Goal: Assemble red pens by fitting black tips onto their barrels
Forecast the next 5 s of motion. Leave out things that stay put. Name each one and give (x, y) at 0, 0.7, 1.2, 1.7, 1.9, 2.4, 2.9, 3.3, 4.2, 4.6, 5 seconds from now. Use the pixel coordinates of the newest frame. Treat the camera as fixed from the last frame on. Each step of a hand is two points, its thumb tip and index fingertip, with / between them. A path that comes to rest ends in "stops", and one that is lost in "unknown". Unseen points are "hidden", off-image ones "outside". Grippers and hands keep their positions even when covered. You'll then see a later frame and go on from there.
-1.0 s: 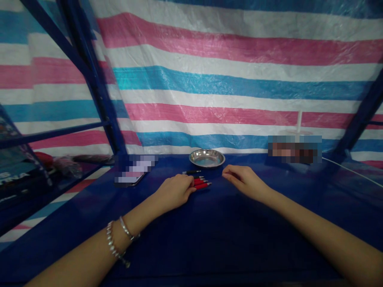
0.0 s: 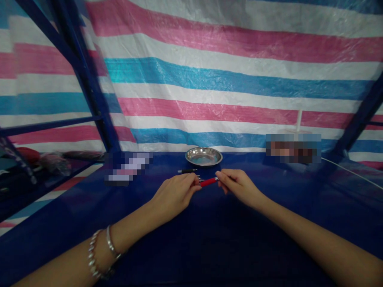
red pen: (207, 183) (209, 179) (208, 177) (208, 178) (207, 178) (207, 177) (207, 178) (207, 178) (204, 194) stops
left hand: (200, 187)/(198, 189) (201, 183)/(200, 186) (200, 180)/(199, 184) (200, 181)/(200, 184) (200, 180)/(200, 184) (200, 179)/(198, 183) (199, 179)/(198, 183) (200, 180)/(199, 185) (199, 194)/(196, 191) (200, 185)/(195, 189) (188, 174)/(187, 174)
right hand: (217, 174)/(221, 189) (217, 171)/(221, 185) (217, 172)/(218, 183) (218, 170)/(221, 184) (217, 173)/(221, 183) (217, 173)/(218, 179) (217, 177)/(218, 176) (218, 176)/(219, 176) (236, 180)/(232, 182) (231, 180)/(230, 177) (227, 179)/(226, 177)

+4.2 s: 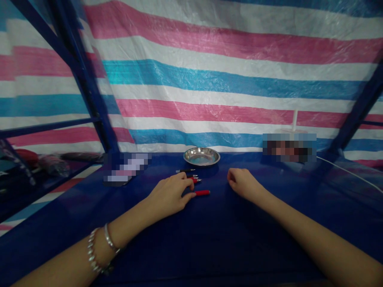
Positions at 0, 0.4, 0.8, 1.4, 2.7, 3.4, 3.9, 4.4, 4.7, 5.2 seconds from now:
left hand: (196, 193)/(194, 191) (197, 185)/(192, 189) (185, 174)/(184, 173) (184, 183)/(183, 181) (193, 182)/(194, 183) stops
right hand: (233, 180)/(229, 182) (228, 180)/(227, 177) (224, 178)/(223, 176) (223, 180)/(221, 179) (213, 177)/(216, 186) (214, 174)/(219, 188) (213, 175)/(215, 181) (213, 176)/(216, 183) (214, 173)/(216, 185) (214, 176)/(215, 181)

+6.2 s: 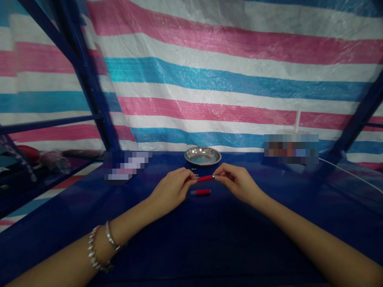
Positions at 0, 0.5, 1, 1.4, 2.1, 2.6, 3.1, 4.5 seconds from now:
red pen: (204, 179) (204, 178) (205, 179) (205, 179) (196, 176) (194, 184) stops
left hand: (194, 180)/(195, 183) (194, 180)/(195, 182) (195, 182)/(196, 183) (194, 181)/(196, 183) (188, 178)/(188, 180) (186, 183)/(186, 185) (185, 177)/(183, 180) (182, 183)/(179, 183)
right hand: (216, 178)/(215, 178) (215, 177)/(215, 178) (215, 179)/(215, 176) (215, 179)/(214, 175) (226, 173)/(222, 169) (230, 183)/(226, 181) (231, 185)/(227, 186) (231, 173)/(229, 173)

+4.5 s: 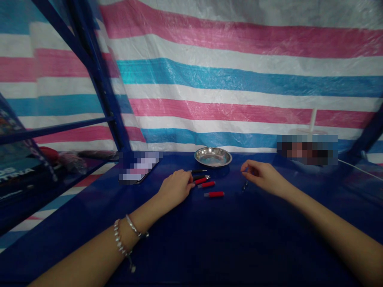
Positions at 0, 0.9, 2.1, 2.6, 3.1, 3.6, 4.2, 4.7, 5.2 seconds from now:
red pen: (200, 181) (208, 176) (221, 183) stops
left hand: (195, 184)/(192, 183) (201, 180)/(200, 182) (211, 186)/(212, 187) (212, 183)/(212, 185) stops
right hand: (245, 174)/(243, 174) (241, 172)/(242, 174) (231, 180)/(236, 189) (231, 177)/(235, 188) (232, 177)/(232, 184) (232, 177)/(231, 179) (233, 180)/(230, 178) stops

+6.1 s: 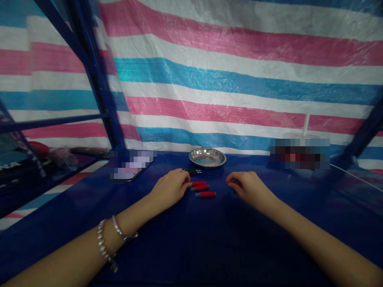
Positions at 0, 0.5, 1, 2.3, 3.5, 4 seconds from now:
black pen: (194, 173) (194, 173) (194, 173) (191, 174) (208, 176) (211, 178)
left hand: (190, 182)/(190, 184) (186, 174)/(186, 173) (184, 178)/(184, 173) (185, 177)/(185, 174) (198, 180)/(198, 181) (200, 181)/(201, 183)
right hand: (231, 184)/(226, 185) (232, 188)/(229, 192) (232, 189)/(229, 190) (230, 189)/(227, 187) (222, 177)/(222, 188) (223, 175)/(224, 187)

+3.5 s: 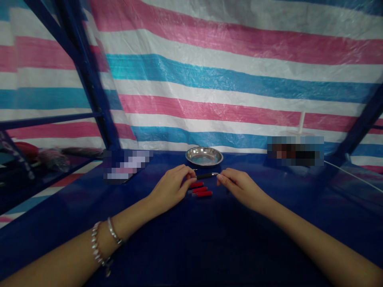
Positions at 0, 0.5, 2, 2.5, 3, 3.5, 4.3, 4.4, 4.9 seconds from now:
black pen: (204, 175) (207, 178) (208, 180) (208, 181) (207, 177) (207, 178) (189, 174) (190, 178) (191, 179)
left hand: (194, 179)/(195, 180) (197, 181)/(197, 182) (197, 183)/(198, 185) (197, 183)/(199, 186) (196, 180)/(197, 183) (197, 180)/(198, 183) (183, 176)/(182, 177) (183, 178)/(182, 180) (182, 171)/(182, 168)
right hand: (219, 176)/(219, 187) (220, 174)/(220, 186) (219, 176)/(221, 186) (220, 178)/(224, 186) (219, 176)/(221, 181) (219, 177)/(220, 183) (223, 176)/(227, 183) (224, 179)/(228, 187) (223, 190)/(229, 195)

